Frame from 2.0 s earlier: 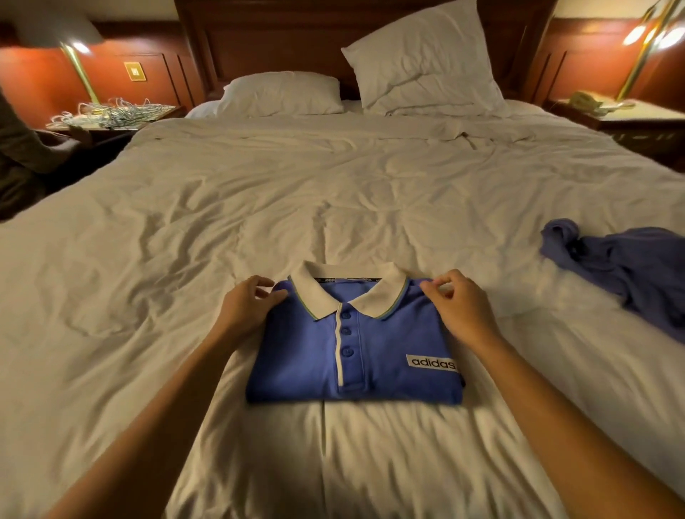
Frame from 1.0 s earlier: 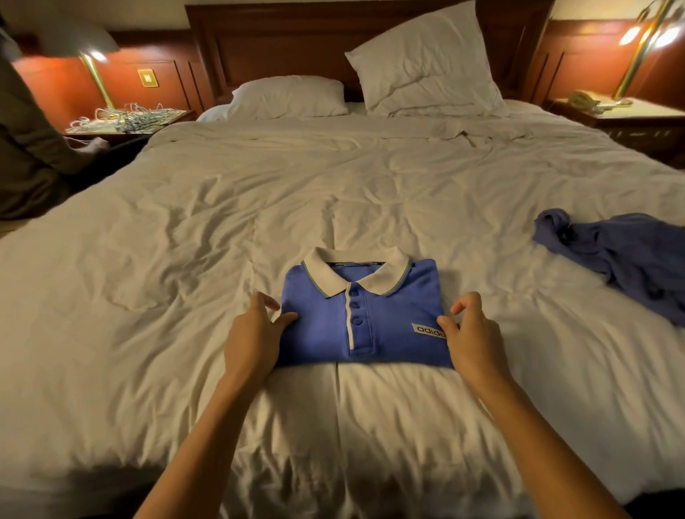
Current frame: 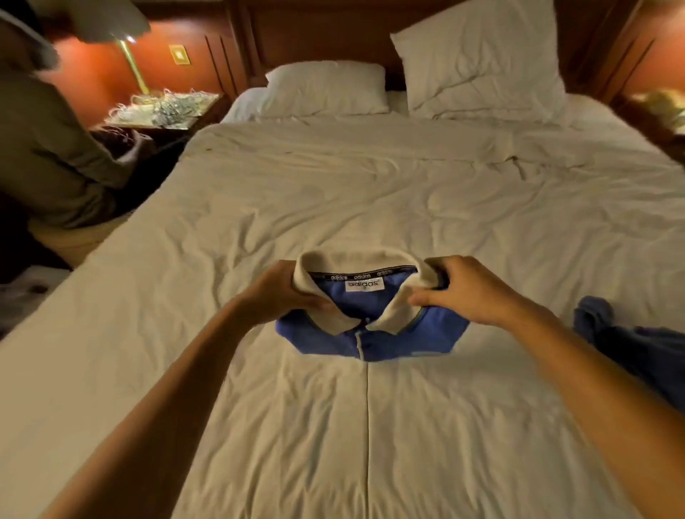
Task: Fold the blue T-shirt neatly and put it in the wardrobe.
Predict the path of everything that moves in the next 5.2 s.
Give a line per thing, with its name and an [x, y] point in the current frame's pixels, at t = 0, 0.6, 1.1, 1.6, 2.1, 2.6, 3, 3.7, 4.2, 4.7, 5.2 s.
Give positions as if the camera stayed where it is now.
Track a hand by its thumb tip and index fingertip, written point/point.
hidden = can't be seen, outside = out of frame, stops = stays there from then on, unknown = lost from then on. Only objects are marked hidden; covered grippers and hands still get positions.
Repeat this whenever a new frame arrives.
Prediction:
blue Adidas polo shirt with white collar: [369, 334] [110, 257] outside hidden hidden hidden hidden hidden hidden hidden hidden
left hand: [337, 311]/[322, 291] outside outside outside unknown
right hand: [407, 298]/[414, 286] [157, 151]/[198, 157] outside/[44, 147] unknown

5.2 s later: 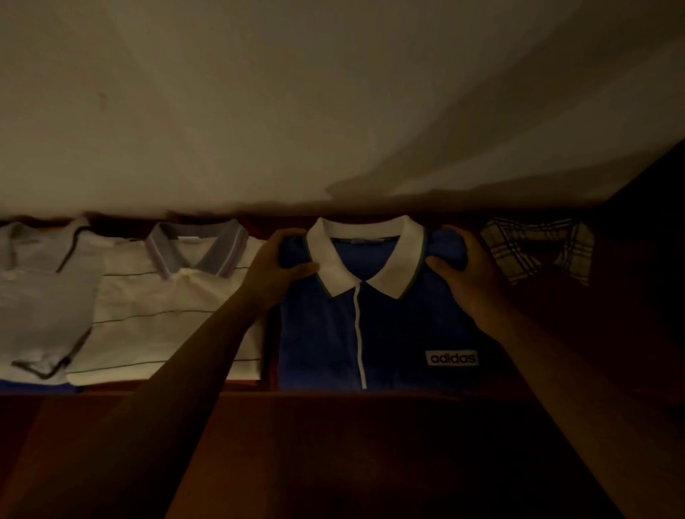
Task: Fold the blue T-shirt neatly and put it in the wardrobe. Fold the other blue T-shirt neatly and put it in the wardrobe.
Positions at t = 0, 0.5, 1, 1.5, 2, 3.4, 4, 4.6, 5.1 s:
blue Adidas polo shirt with white collar: [377, 316] [362, 315] [360, 315] [257, 367] hidden hidden hidden hidden hidden
left hand: [315, 266]/[302, 236] [318, 291]/[304, 242] [316, 304]/[302, 260] outside unknown
right hand: [430, 256]/[440, 227] [418, 283]/[440, 236] [399, 298]/[411, 254] [70, 166]/[159, 173] unknown

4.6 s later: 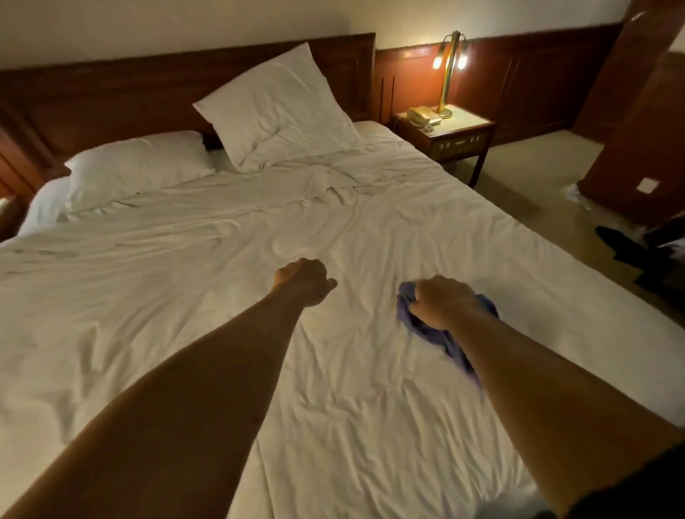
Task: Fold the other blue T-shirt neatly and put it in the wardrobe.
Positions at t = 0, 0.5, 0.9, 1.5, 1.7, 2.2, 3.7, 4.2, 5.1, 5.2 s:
dark purple-blue polo shirt: [441, 337] [472, 345] [442, 286] [265, 317] [276, 373] [309, 483] [295, 444] [299, 432] [272, 466] [273, 463]
left hand: [335, 279]/[319, 288] [451, 322]/[442, 305] [400, 247]/[389, 260] [175, 223]/[178, 218] [199, 287]/[209, 291] [242, 471]/[249, 448] [161, 438]/[158, 435] [282, 453]/[270, 414] [244, 395]/[241, 393] [236, 397]/[230, 395]
right hand: [416, 300]/[422, 302] [470, 318]/[483, 311] [453, 255]/[469, 263] [308, 235]/[317, 250] [314, 307]/[306, 319] [332, 465]/[331, 424] [379, 381]/[392, 377] [346, 449]/[361, 451] [292, 414]/[303, 416] [290, 399]/[300, 390]

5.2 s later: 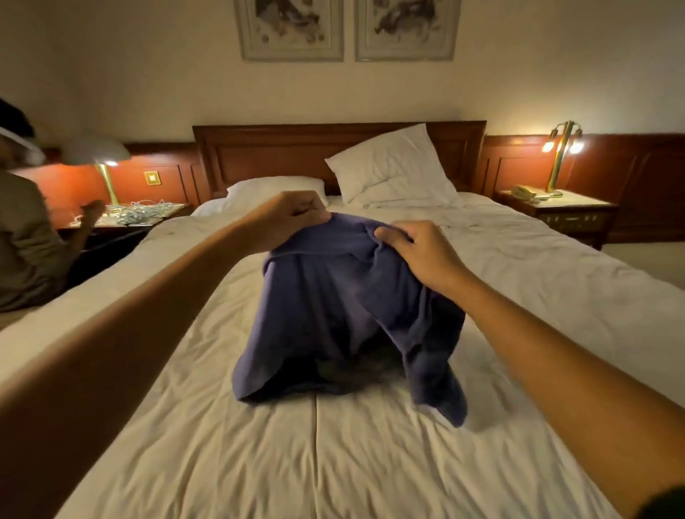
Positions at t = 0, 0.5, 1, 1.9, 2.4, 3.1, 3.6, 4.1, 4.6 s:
dark purple-blue polo shirt: [342, 300] [369, 266] [362, 268] [369, 299] [343, 253] [335, 110] [320, 326] [322, 335] [323, 346]
left hand: [331, 215]/[324, 224] [314, 180]/[303, 186] [309, 204]/[309, 163] [294, 182]/[296, 214] [208, 182]/[214, 174] [265, 53]/[247, 51] [239, 333]/[233, 346] [213, 393]/[212, 382] [283, 376]/[272, 369]
right hand: [378, 226]/[383, 246] [407, 145]/[455, 168] [412, 152]/[419, 172] [431, 172]/[423, 209] [476, 151]/[470, 159] [431, 52]/[439, 40] [397, 328]/[403, 331] [424, 371]/[428, 360] [452, 392]/[468, 360]

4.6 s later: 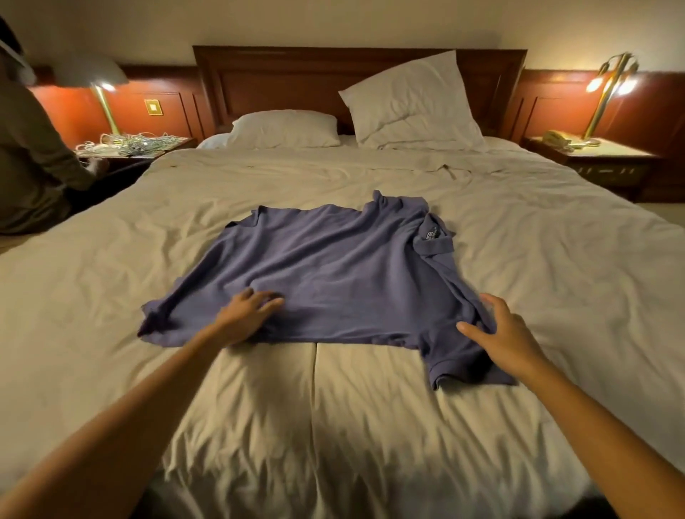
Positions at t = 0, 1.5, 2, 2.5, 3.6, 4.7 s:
dark purple-blue polo shirt: [326, 276] [350, 278] [353, 283] [358, 277] [345, 278] [341, 271]
left hand: [284, 304]/[273, 299] [336, 280]/[318, 274] [330, 259]/[321, 249] [326, 261]/[319, 252] [314, 315]/[310, 301] [204, 315]/[196, 300]
right hand: [459, 328]/[480, 298] [477, 290]/[488, 277] [448, 233]/[456, 237] [470, 275]/[492, 262] [444, 406]/[442, 385] [328, 305]/[339, 326]

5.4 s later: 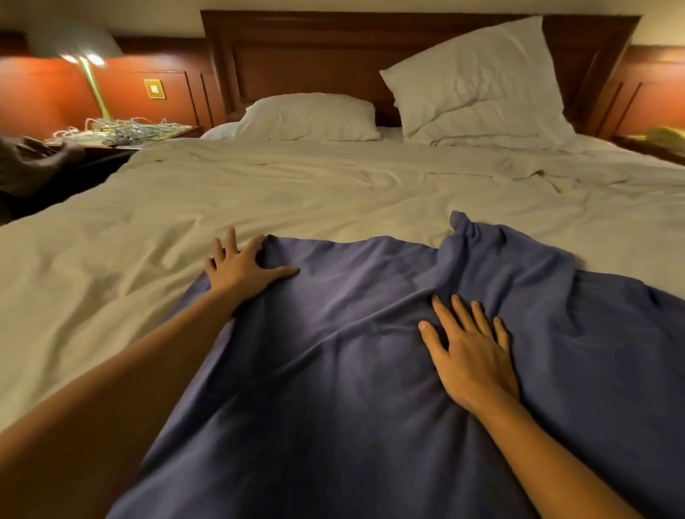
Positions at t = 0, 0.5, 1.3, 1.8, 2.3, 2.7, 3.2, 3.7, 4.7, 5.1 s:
dark purple-blue polo shirt: [385, 353] [371, 359] [379, 348] [384, 345] [392, 346] [388, 347] stops
left hand: [293, 271]/[265, 243] [242, 239]/[245, 237] [347, 271]/[337, 247] stops
right hand: [426, 325]/[437, 294] [426, 325]/[433, 291] [441, 308]/[440, 300] [468, 218]/[467, 225] [467, 260]/[466, 264] [460, 242]/[474, 223] [512, 245]/[533, 255] [439, 218]/[459, 231] [456, 209]/[462, 208] [483, 211]/[488, 216]

